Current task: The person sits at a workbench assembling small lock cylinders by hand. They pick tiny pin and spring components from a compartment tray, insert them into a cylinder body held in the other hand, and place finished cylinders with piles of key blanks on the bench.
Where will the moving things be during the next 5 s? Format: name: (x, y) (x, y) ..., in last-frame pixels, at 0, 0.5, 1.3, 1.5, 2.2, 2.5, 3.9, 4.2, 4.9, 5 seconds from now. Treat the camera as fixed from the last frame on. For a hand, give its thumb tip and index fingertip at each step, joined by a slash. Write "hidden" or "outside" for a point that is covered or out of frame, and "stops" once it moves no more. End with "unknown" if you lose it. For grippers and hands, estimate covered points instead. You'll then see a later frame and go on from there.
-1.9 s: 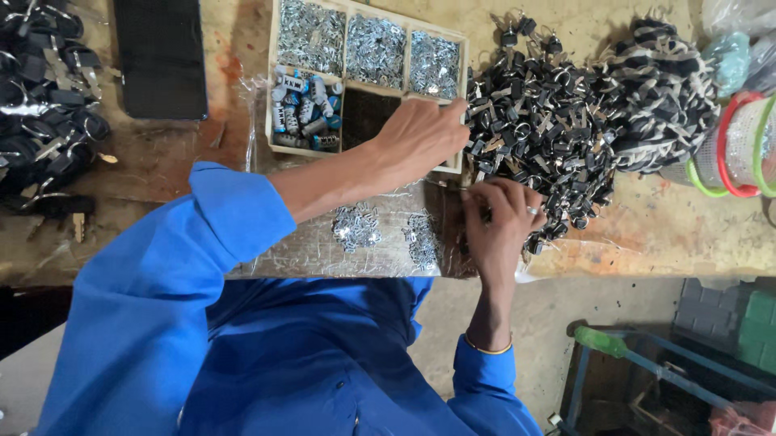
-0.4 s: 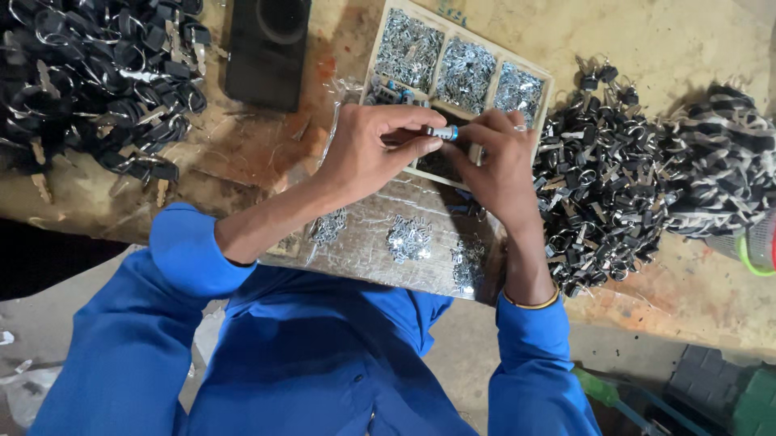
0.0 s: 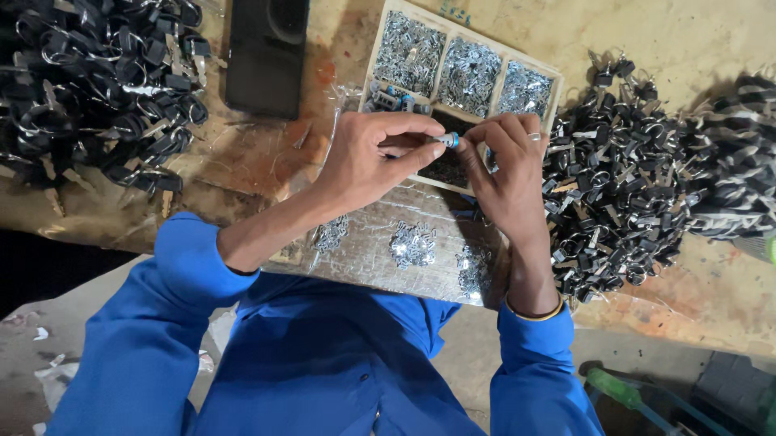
silver lock cylinder with blue end: (446, 140) (444, 140) (439, 139) (441, 139) (436, 147) (431, 148) (442, 140) (434, 148) stops
left hand: (437, 148)/(442, 126) (440, 151)/(446, 127) (433, 153)/(436, 130) (435, 153)/(436, 130) (435, 157)/(436, 133) (434, 157)/(434, 133) (434, 154)/(436, 132) (436, 157)/(434, 136) (434, 161)/(431, 143) (434, 160)/(431, 142)
right hand: (460, 144)/(470, 142) (464, 145)/(463, 134) (448, 154)/(456, 144) (460, 135)/(468, 135) (449, 144)/(449, 134) (445, 146)/(447, 135) (465, 135)/(475, 133) (450, 146)/(450, 137) (445, 146)/(441, 145) (439, 148)/(437, 146)

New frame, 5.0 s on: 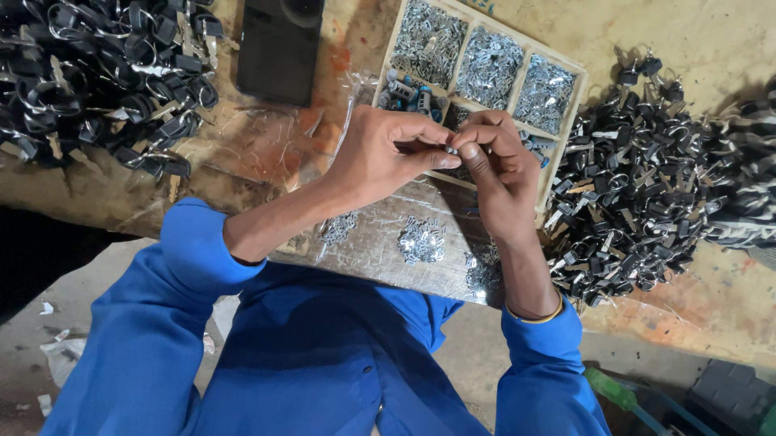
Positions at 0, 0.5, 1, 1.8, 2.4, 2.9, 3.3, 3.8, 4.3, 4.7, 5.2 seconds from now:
left hand: (452, 159)/(450, 141) (448, 147)/(457, 126) (447, 144)/(461, 126) (449, 149)/(459, 126) (444, 148)/(449, 135) (444, 149)/(446, 136) stops
right hand: (458, 147)/(455, 144) (452, 154)/(464, 145) (471, 155)/(476, 143) (468, 146)/(470, 136) (477, 137)/(475, 120) (484, 133)/(487, 134) (466, 144)/(471, 138) (465, 146)/(462, 133) (462, 141)/(473, 137) (468, 136)/(474, 140) (450, 154)/(454, 137)

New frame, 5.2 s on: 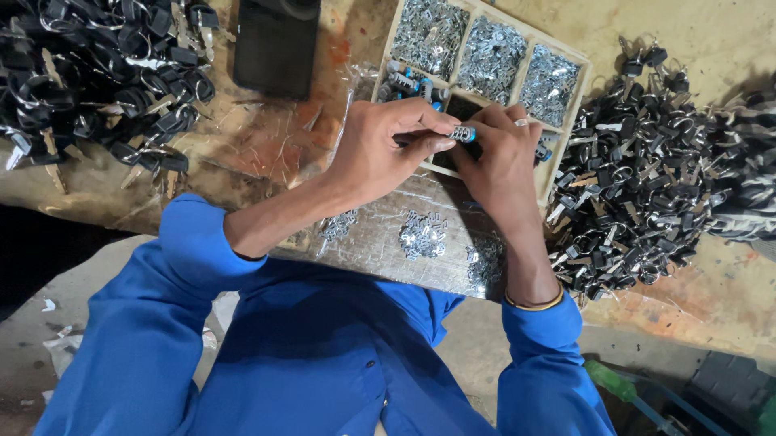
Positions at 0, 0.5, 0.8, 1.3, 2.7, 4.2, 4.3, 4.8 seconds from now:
silver lock cylinder with blue end: (462, 133) (465, 132) (466, 132) (459, 134) (407, 228) (370, 296) (368, 295) (302, 282)
left hand: (445, 140)/(446, 126) (447, 137)/(448, 127) (448, 140)/(449, 129) (444, 139)/(451, 127) (391, 236)/(388, 222) (356, 310)/(357, 297) (356, 310)/(356, 297) (298, 297)/(290, 285)
right hand: (454, 145)/(458, 127) (476, 127)/(485, 121) (488, 122)/(493, 116) (473, 140)/(474, 128) (401, 315)/(414, 293) (373, 308)/(387, 297) (371, 308)/(376, 304) (339, 293)/(349, 276)

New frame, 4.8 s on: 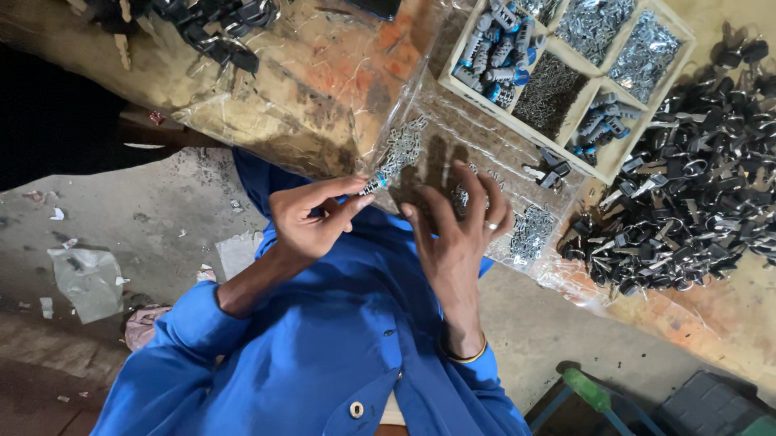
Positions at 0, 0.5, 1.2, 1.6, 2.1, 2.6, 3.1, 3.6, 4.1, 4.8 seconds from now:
silver lock cylinder with blue end: (372, 185) (385, 195) (424, 214) (431, 217) (439, 229) (436, 226) (442, 224) (450, 230) (446, 225) (442, 225)
left hand: (364, 201)/(360, 185) (375, 210)/(374, 195) (413, 226)/(414, 211) (420, 229)/(421, 214) (426, 240)/(429, 227) (425, 235)/(426, 221) (429, 236)/(433, 220) (437, 242)/(440, 227) (434, 234)/(435, 219) (427, 236)/(433, 225)
right hand: (404, 206)/(423, 187) (407, 227)/(415, 210) (438, 238)/(445, 229) (442, 230)/(458, 216) (448, 235)/(460, 225) (452, 251)/(459, 246) (451, 236)/(466, 227) (509, 235)/(523, 220) (473, 256)/(486, 257) (444, 240)/(455, 232)

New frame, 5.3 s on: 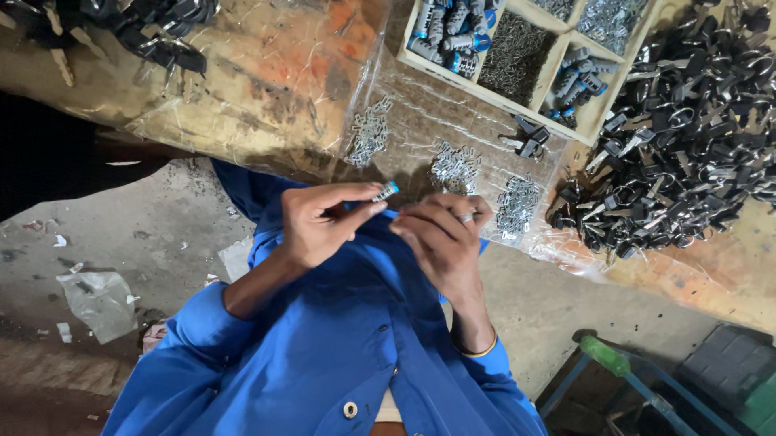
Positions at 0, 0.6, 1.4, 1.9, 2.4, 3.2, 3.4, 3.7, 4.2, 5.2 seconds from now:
silver lock cylinder with blue end: (386, 191) (415, 206) (409, 207) (405, 201) (407, 200) (405, 203) (403, 203) (392, 199) (395, 198) (406, 208)
left hand: (375, 208)/(373, 192) (397, 222)/(403, 204) (396, 221)/(396, 205) (395, 215)/(394, 197) (396, 218)/(392, 199) (388, 219)/(394, 204) (387, 216)/(391, 201) (384, 211)/(383, 192) (389, 208)/(390, 188) (390, 220)/(396, 209)
right hand: (395, 229)/(398, 219) (419, 217)/(434, 197) (431, 210)/(438, 199) (426, 222)/(436, 210) (418, 219)/(426, 214) (404, 220)/(423, 214) (399, 225)/(408, 211) (355, 219)/(358, 206) (353, 207)/(359, 186) (405, 221)/(420, 194)

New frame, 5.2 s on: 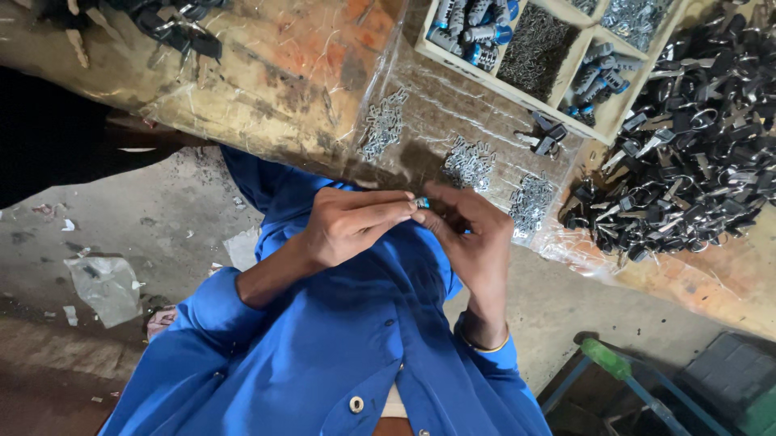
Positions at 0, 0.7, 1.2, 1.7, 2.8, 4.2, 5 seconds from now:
silver lock cylinder with blue end: (420, 203) (432, 204) (436, 208) hidden hidden hidden hidden
black-headed keys on a ring: (544, 136) (581, 195) (460, 215) (718, 192) (595, 183) (552, 147) (552, 147)
left hand: (403, 215)/(410, 205) (428, 206)/(437, 191) (430, 211)/(434, 197) (456, 244)/(459, 222) (604, 63)/(617, 55) (623, 10)/outside (572, 4)/outside
right hand: (418, 217)/(433, 190) (565, 204)/(585, 189) (445, 215)/(457, 201) (706, 151)/(723, 138) (590, 170)/(611, 170) (617, 62)/(635, 36) (532, 46)/(548, 31)

